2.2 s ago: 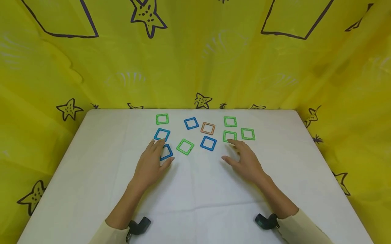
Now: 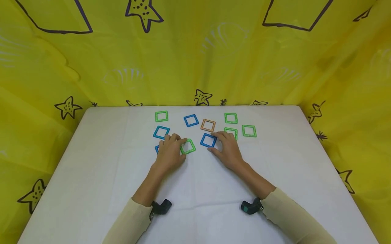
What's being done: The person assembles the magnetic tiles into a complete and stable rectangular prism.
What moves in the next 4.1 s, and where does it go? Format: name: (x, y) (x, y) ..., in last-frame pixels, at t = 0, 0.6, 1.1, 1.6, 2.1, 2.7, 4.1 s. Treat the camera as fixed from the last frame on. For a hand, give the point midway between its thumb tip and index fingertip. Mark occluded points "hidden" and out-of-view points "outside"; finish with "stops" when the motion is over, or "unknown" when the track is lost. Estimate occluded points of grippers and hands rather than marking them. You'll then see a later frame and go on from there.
green square magnetic tile: (188, 146) (188, 147) (188, 147) (190, 149) (191, 149) (192, 149) (196, 153)
blue square magnetic tile: (208, 140) (208, 144) (209, 145) (207, 147) (207, 147) (206, 148) (211, 152)
left hand: (189, 146) (191, 148) (193, 148) (194, 148) (195, 148) (197, 149) (201, 152)
right hand: (212, 141) (213, 143) (213, 144) (212, 145) (212, 145) (211, 146) (207, 152)

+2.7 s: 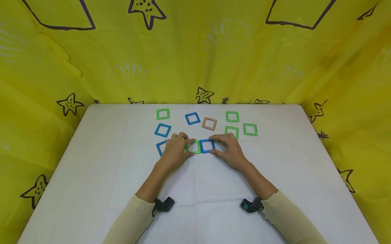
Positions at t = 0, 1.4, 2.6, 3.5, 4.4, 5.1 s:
blue square magnetic tile: (164, 148) (164, 148) (164, 148) (164, 147) (167, 145) (177, 142)
left hand: (198, 147) (202, 150) (177, 143) (168, 147) (171, 147) (181, 145)

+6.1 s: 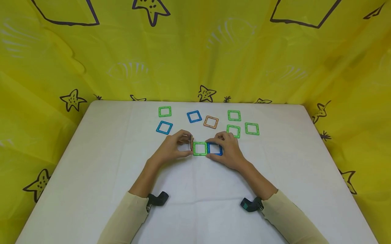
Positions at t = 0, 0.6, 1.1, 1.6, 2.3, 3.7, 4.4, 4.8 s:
right hand: (209, 148) (209, 149) (209, 149) (209, 149) (209, 148) (209, 149) (215, 138) (231, 131)

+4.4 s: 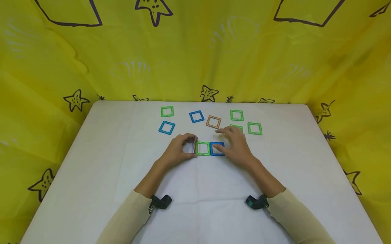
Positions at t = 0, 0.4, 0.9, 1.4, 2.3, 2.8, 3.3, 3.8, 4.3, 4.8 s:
green square magnetic tile: (236, 131) (236, 131) (236, 131) (236, 132) (232, 134) (227, 137) (222, 140) (214, 145) (207, 149) (205, 150)
right hand: (218, 138) (234, 131) (239, 130) (241, 132) (240, 131) (235, 134) (231, 137) (221, 143) (216, 146) (214, 147)

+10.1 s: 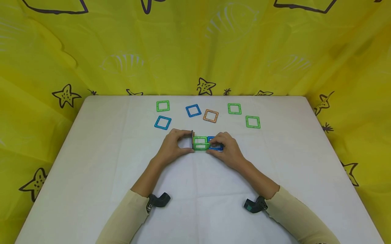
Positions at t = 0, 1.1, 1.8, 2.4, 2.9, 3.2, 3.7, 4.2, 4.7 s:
green square magnetic tile: (253, 122) (253, 122) (253, 122) (253, 122) (253, 122) (251, 123) (249, 124) (246, 124) (232, 130)
right hand: (211, 148) (210, 146) (223, 129) (252, 121) (255, 125) (254, 128) (254, 123) (256, 122) (241, 129)

